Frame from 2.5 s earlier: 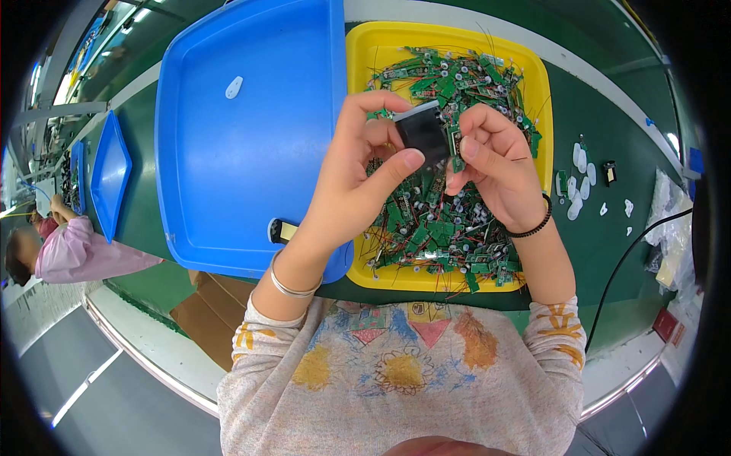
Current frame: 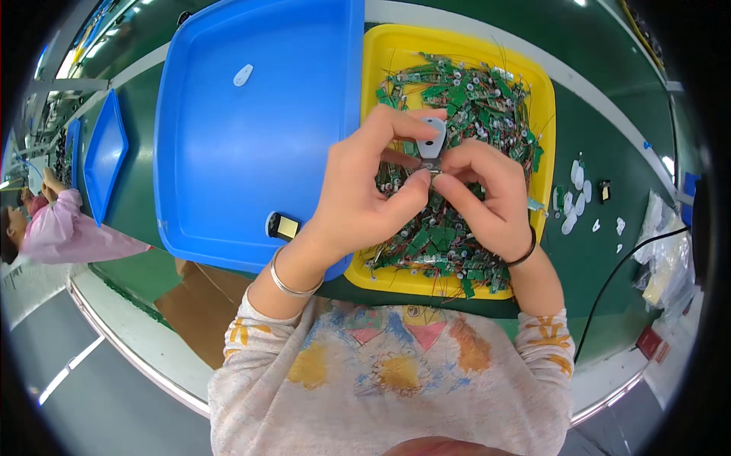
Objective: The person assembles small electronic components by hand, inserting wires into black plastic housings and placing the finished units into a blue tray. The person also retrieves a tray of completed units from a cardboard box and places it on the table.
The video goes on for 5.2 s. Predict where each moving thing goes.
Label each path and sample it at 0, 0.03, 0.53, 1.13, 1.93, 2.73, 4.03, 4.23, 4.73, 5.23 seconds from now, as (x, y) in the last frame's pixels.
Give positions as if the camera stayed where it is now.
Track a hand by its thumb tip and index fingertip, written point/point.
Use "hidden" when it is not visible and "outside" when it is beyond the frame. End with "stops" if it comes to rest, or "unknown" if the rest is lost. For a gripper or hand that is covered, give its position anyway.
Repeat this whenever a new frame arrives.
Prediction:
black plastic housing with grey cap: (431, 141) (430, 139) (433, 115) (419, 129) (466, 6) hidden hidden hidden hidden hidden
black plastic housing with grey cap: (282, 226) (282, 226) (282, 226) (282, 226) (292, 182) (392, 111) (426, 110) (426, 113) (431, 122) (443, 137)
green circuit board with wires: (434, 171) (434, 168) (427, 142) (430, 151) hidden hidden hidden hidden hidden hidden
green circuit board with wires: hidden hidden hidden hidden hidden hidden (446, 142) (444, 147) (439, 158) (442, 166)
left hand: (421, 168)/(427, 131) (418, 165)/(426, 131) (410, 136)/(402, 92) (433, 169)/(408, 89) (283, 200)/(281, 181) (398, 121)/(389, 103) (419, 143)/(414, 112) (418, 143)/(416, 114) (413, 139)/(416, 124) (425, 160)/(428, 140)
right hand: (442, 179)/(443, 169) (442, 178)/(442, 167) (424, 155)/(430, 126) (440, 159)/(440, 137) (494, 43)/(488, 19) (382, 217)/(374, 210) (455, 158)/(458, 147) (451, 162)/(455, 152) (442, 172)/(449, 164) (439, 175)/(449, 160)

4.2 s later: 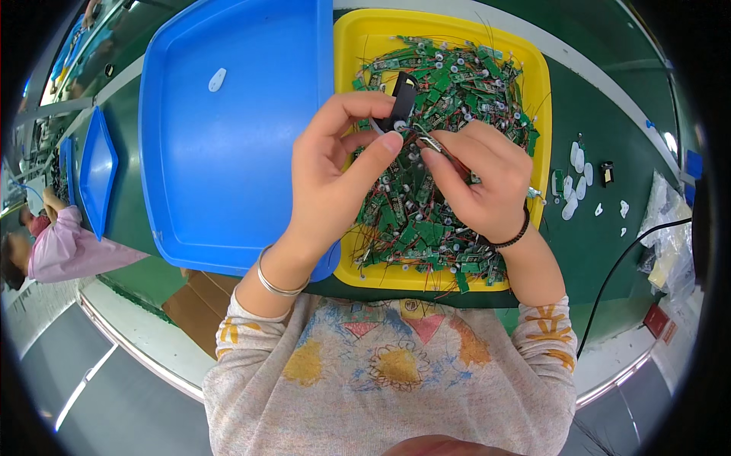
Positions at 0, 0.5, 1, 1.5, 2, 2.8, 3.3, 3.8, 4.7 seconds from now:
black plastic housing with grey cap: (399, 105) (405, 115) (418, 132) (426, 129) (398, 146) (407, 141) (405, 145) (413, 157) (400, 155)
green circuit board with wires: (425, 138) (420, 151) (422, 160) (430, 155) (415, 155) (423, 158) (423, 162) stops
left hand: (394, 138)/(390, 106) (387, 135)/(390, 116) (400, 158)/(402, 134) (418, 173)/(404, 140) (405, 160)/(392, 114) (413, 167)/(413, 96) (413, 171)/(409, 102) (406, 180)/(422, 112) (405, 184)/(409, 118)
right hand: (433, 154)/(437, 143) (424, 166)/(431, 157) (419, 170)/(429, 154) (431, 160)/(436, 148) (432, 159)/(435, 145) (434, 168)/(435, 151) (431, 176)/(433, 155) (425, 184)/(427, 176) (426, 177)/(424, 161)

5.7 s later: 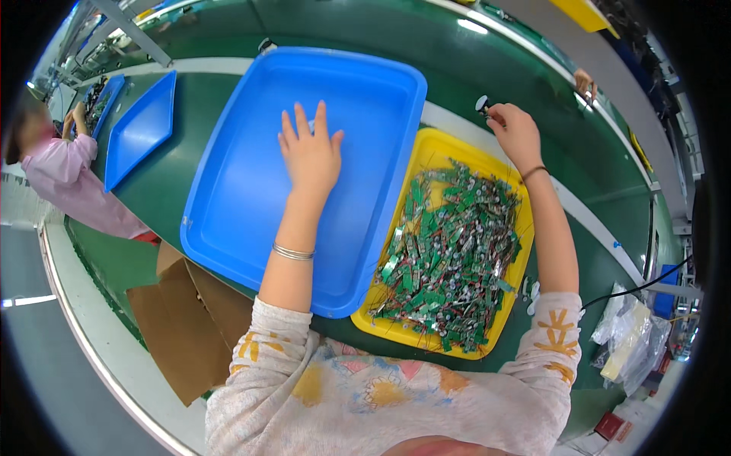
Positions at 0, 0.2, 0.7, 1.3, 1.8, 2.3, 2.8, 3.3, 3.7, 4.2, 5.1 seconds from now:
black plastic housing with grey cap: (485, 107) (488, 114) (500, 118) (500, 118) (500, 118) (500, 118) hidden hidden hidden hidden hidden
cardboard box: (188, 325) (188, 325) (188, 325) (188, 325) (188, 325) (188, 325) (213, 344) (204, 335) (208, 330) (238, 322) (257, 299)
pile of black plastic housings: hidden hidden hidden hidden hidden (214, 324) (214, 324) (215, 318) (223, 312) (259, 313) (267, 301)
left hand: (335, 135)/(323, 109) (327, 140)/(328, 128) (526, 228)/(532, 225) (498, 224)/(512, 206) (266, 210)/(265, 192) (221, 245)/(196, 244) (267, 342)/(243, 351) (226, 301)/(220, 309) (247, 319)/(243, 324) (285, 386)/(277, 385) (156, 154)/(153, 164)
right hand: (491, 122)/(492, 116) (491, 127)/(493, 120) (552, 273)/(555, 272) (604, 350)/(614, 355) (607, 347)/(614, 334) (676, 345)/(684, 317) (631, 268)/(630, 245) (347, 310)/(336, 294) (290, 307)/(284, 293) (309, 282)/(298, 266) (445, 324)/(450, 302)

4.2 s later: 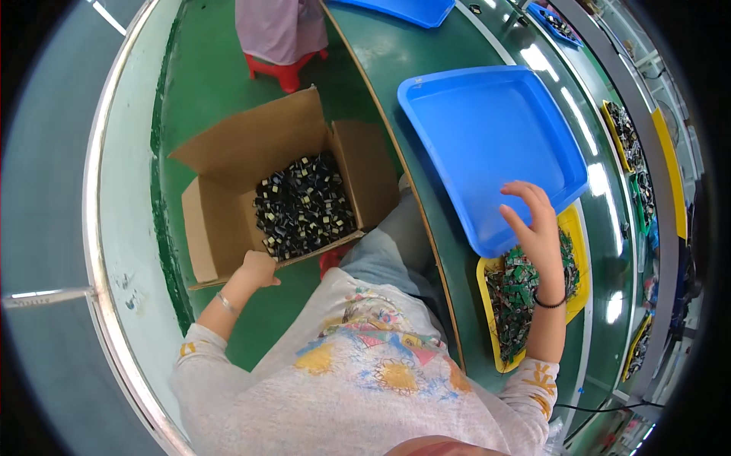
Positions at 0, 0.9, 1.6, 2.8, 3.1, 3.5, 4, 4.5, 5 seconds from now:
cardboard box: (280, 194) (307, 195) (307, 195) (287, 199) (286, 181) (298, 146) (299, 156) (268, 149) (256, 165)
small blue tray: (400, 8) (388, 4) (215, 123) (292, 158) (295, 167) (304, 167) (284, 194) (235, 210) (253, 217)
pile of black plastic housings: (303, 205) (316, 204) (316, 204) (316, 204) (316, 204) (310, 187) (321, 191) hidden hidden
left hand: (278, 281)/(269, 274) (393, 25)/(380, 26) (158, 191)/(155, 162) (267, 199)/(277, 179) (273, 182)/(274, 168) (280, 175)/(281, 170) (264, 207)/(264, 201) (253, 234)/(254, 232) (271, 236)/(272, 234)
right hand: (506, 210)/(509, 195) (565, 299)/(576, 286) (427, 202)/(424, 162) (336, 250)/(343, 258) (343, 240)/(346, 238) (310, 193)/(324, 191) (319, 209)/(326, 211) (249, 212)/(253, 203) (228, 245)/(228, 235)

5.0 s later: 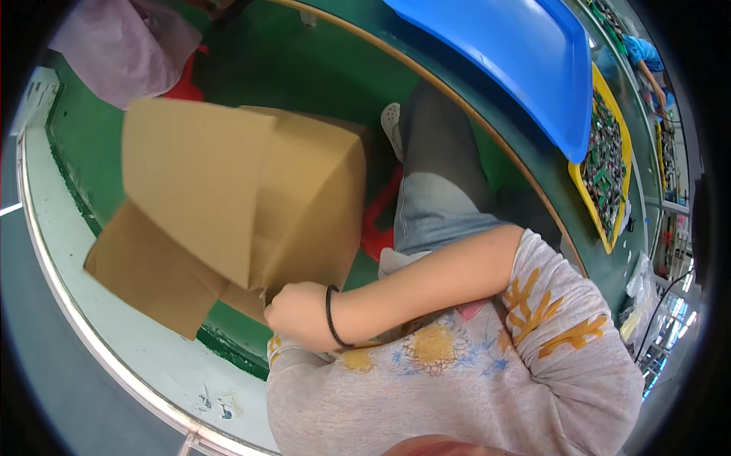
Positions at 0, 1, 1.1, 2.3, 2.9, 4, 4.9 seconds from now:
cardboard box: (240, 211) (256, 247) (259, 230) (276, 201) (275, 196) (349, 204) (300, 137)
small blue tray: (263, 247) (304, 230) (302, 228) (293, 220) (250, 197) (221, 120) outside
pile of black plastic housings: hidden (295, 194) (290, 193) (288, 192) (250, 187) (207, 118) outside
left hand: (295, 251)/(293, 248) (333, 252)/(327, 249) (335, 255)/(330, 252) (317, 252)/(308, 246) (260, 251)/(247, 237) (183, 231)/(178, 198) outside
right hand: (303, 332)/(292, 321) (365, 234)/(375, 211) (380, 211)/(391, 193) (387, 171)/(388, 164) (374, 152)/(374, 140) (376, 144)/(370, 130) (344, 153)/(340, 140)

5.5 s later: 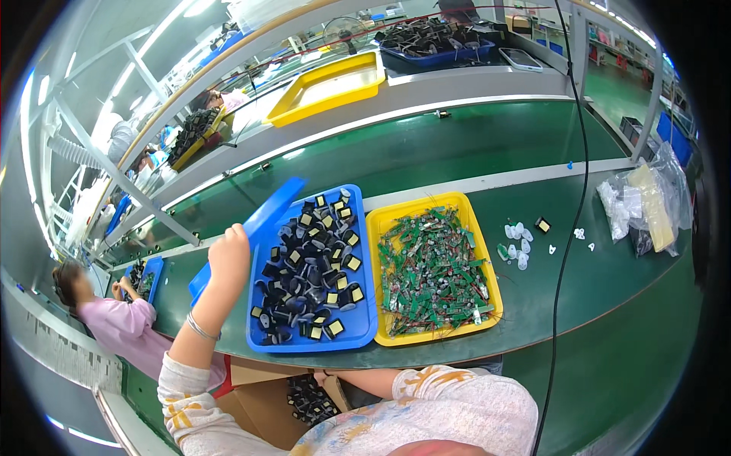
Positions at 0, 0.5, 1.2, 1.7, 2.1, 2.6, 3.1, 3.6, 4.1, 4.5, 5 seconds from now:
cardboard box: (280, 405) (288, 416) (294, 418) (284, 452) outside (281, 455) (281, 454) (273, 452) outside outside outside
small blue tray: (249, 234) (184, 336) outside outside outside (370, 448) (363, 453) (359, 448) (363, 453) outside hidden
left hand: (237, 246)/(234, 237) (187, 409)/(176, 404) outside outside outside (387, 454)/(385, 453) outside (376, 452)/(370, 453) outside outside outside
right hand: (318, 395)/(319, 389) (322, 399)/(323, 393) (335, 390)/(334, 382) outside outside outside/(358, 454) outside (302, 442)/(275, 435) (310, 445)/(298, 439) (317, 455)/(305, 455) outside

